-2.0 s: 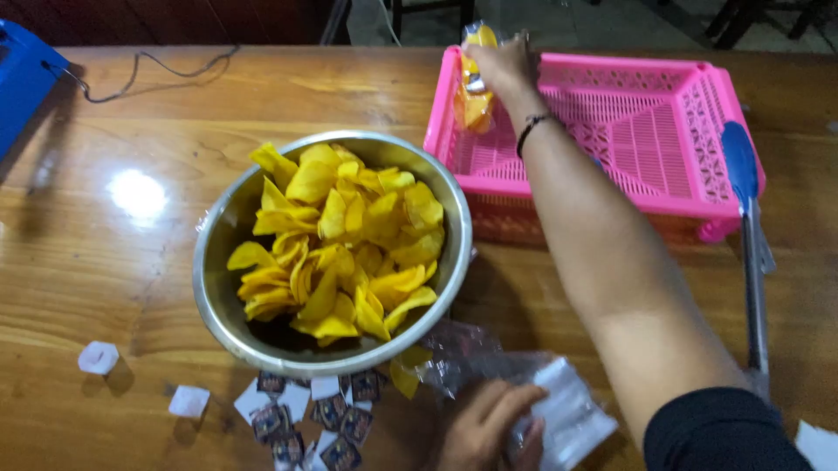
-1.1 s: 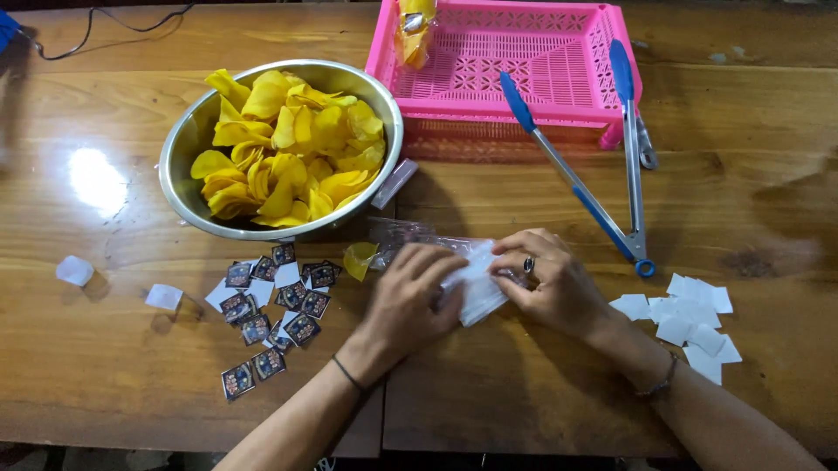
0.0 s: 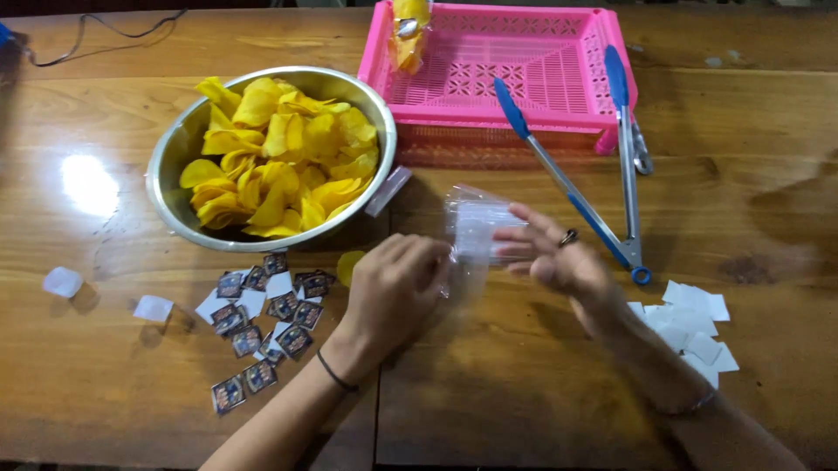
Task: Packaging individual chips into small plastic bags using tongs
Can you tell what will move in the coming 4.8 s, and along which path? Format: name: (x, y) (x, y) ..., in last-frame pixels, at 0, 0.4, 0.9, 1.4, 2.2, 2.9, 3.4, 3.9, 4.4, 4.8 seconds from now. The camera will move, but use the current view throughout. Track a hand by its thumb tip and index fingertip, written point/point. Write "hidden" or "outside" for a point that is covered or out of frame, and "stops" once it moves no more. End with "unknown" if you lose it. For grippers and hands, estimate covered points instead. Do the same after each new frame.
single clear plastic bag: (458, 277) (466, 276) (477, 266) (504, 314) (486, 293) (496, 289) (490, 292) (497, 282) (496, 280) (471, 269)
left hand: (446, 263)/(448, 256) (438, 253)/(442, 247) (422, 244)/(419, 277) (463, 290)/(439, 312) (503, 330)/(492, 257) (448, 310)/(466, 244) (449, 308)/(466, 251) (455, 300)/(472, 243) (459, 300)/(473, 249) (443, 296)/(441, 226)
right hand: (531, 286)/(512, 208) (506, 277)/(512, 230) (551, 238)/(549, 243) (526, 284)/(527, 239) (504, 308)/(496, 297) (525, 307)/(526, 302) (529, 328)/(482, 294) (505, 321)/(485, 278) (498, 317)/(480, 292) (511, 308)/(486, 284)

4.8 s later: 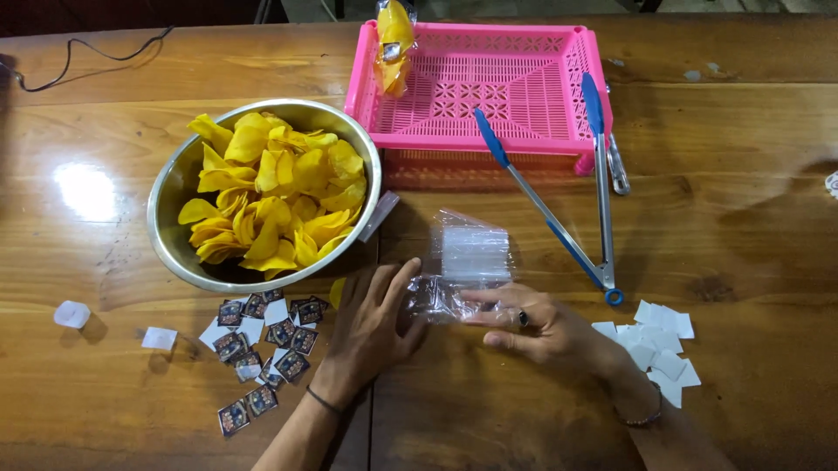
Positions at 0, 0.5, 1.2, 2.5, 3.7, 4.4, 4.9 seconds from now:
single clear plastic bag: (448, 300) (443, 327) (424, 311) (410, 304) (397, 324) (400, 333) (437, 322)
metal tongs with blue tips: (572, 203) (572, 203) (572, 190) (512, 149) (593, 349) (532, 349) (550, 343)
small yellow chip: hidden hidden hidden (335, 129) (445, 322) (376, 313) (375, 310)
left hand: (424, 319)/(420, 258) (447, 326)/(466, 294) (436, 309)/(428, 280) (421, 304)/(410, 271) (445, 326)/(443, 292) (481, 366)/(478, 306) (415, 328)/(431, 284)
right hand: (481, 340)/(460, 318) (459, 390)/(451, 341) (556, 232)/(618, 185) (543, 180)/(533, 137) (668, 383)/(640, 339) (566, 370)/(549, 336) (605, 371)/(582, 336)

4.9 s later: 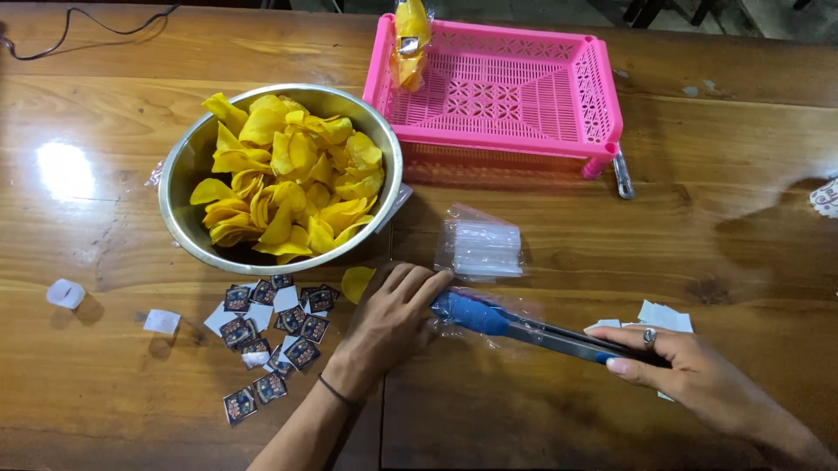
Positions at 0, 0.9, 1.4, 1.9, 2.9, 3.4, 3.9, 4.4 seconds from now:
single clear plastic bag: (452, 314) (419, 265) (425, 260) (432, 262) (433, 269) (434, 281) (462, 310) (442, 319)
metal tongs with blue tips: (557, 339) (415, 143) (485, 165) (622, 272) (576, 343) (567, 350) (565, 387) (560, 382)
large round yellow chip: hidden (293, 121) (347, 113) (493, 171) (450, 263) (437, 276) (430, 291) (423, 309)
left hand: (428, 319)/(448, 275) (428, 283)/(407, 265) (430, 287)/(412, 265) (432, 286)/(404, 262) (427, 286)/(406, 256) (459, 300)/(425, 248) (465, 312)/(465, 282) (489, 318)/(513, 310)
right hand: (613, 366)/(590, 333) (436, 167)/(442, 146) (519, 197)/(521, 162) (668, 332)/(647, 298) (630, 405)/(618, 364) (625, 416)/(617, 370) (630, 440)/(624, 384) (610, 429)/(603, 379)

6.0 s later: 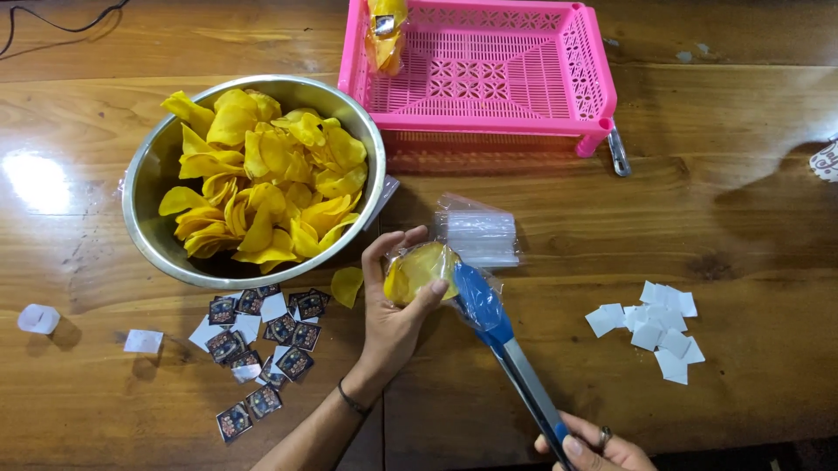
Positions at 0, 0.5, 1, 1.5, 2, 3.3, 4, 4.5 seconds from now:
single clear plastic bag: (439, 279) (436, 289) (439, 297) (440, 315) (444, 318) (425, 308) (420, 304) (421, 301)
metal tongs with blue tips: (521, 377) (519, 348) (516, 316) (513, 281) (533, 283) (506, 288) (507, 296) (506, 302)
small yellow chip: (397, 281) (393, 273) (389, 273) (413, 286) (414, 295) (409, 290) (398, 277) (399, 269)
large round yellow chip: (429, 271) (427, 284) (433, 294) (444, 320) (450, 325) (429, 312) (416, 296) (410, 284)
left hand: (443, 286)/(404, 236) (440, 280)/(397, 232) (422, 277)/(402, 238) (409, 269)/(428, 248) (391, 257)/(424, 242) (382, 261)/(421, 246) (429, 285)/(398, 234) (431, 283)/(410, 243)

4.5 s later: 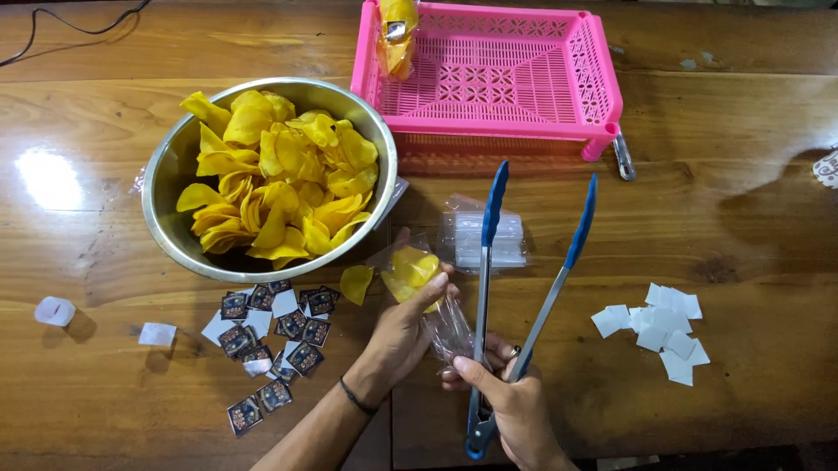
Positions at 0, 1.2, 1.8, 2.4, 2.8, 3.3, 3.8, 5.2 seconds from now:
single clear plastic bag: (429, 298) (428, 321) (425, 318) (427, 318) (429, 317) (429, 318) (428, 317) (434, 311)
metal tongs with blue tips: (513, 301) (475, 186) (434, 135) (518, 165) (456, 119) (421, 112) (424, 114) hidden
oval yellow chip: hidden hidden (340, 189) (344, 175) (335, 199) (335, 206) (333, 208) hidden
left hand: (440, 281)/(419, 242) (396, 254)/(424, 255) (398, 253)/(422, 257) (390, 252)/(411, 245) (397, 255)/(416, 255) (396, 255)/(418, 260) (396, 256)/(416, 257) (395, 254)/(426, 249)
right hand: (459, 361)/(462, 339) (481, 219)/(494, 161) (432, 149)/(456, 119) (533, 184)/(537, 151) (457, 127)/(492, 101) (436, 119)/(470, 89) (439, 126)/(471, 95) unknown

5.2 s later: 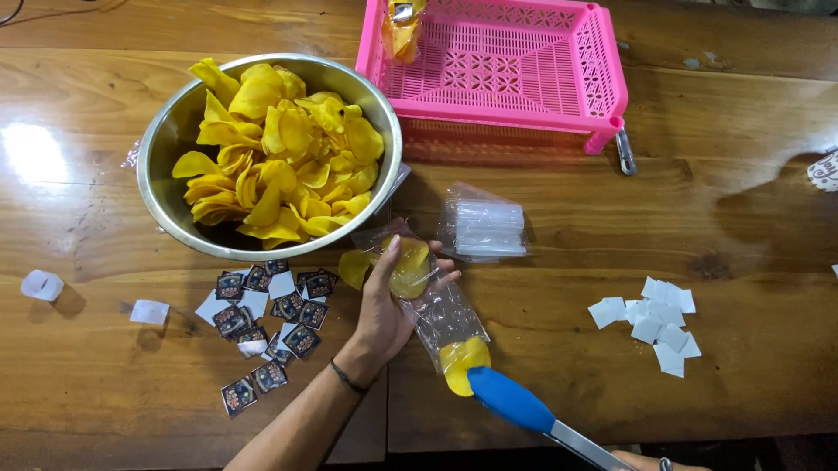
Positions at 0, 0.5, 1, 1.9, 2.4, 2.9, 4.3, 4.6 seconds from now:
single clear plastic bag: (431, 300) (425, 292) (422, 293) (438, 296) (435, 290) (431, 273) (429, 295) (436, 295)
metal tongs with blue tips: hidden hidden (535, 414) (520, 377) (518, 380) (496, 382) (541, 388) (540, 385)
oval yellow chip: hidden hidden (439, 332) (426, 275) (424, 276) (413, 264) (432, 295) (428, 289)
left hand: (393, 240)/(424, 237) (396, 246)/(429, 242) (404, 250)/(448, 255) (451, 282)/(423, 224) (431, 261)/(440, 246) (460, 288)/(448, 251) (415, 253)/(417, 237) (446, 282)/(423, 249)

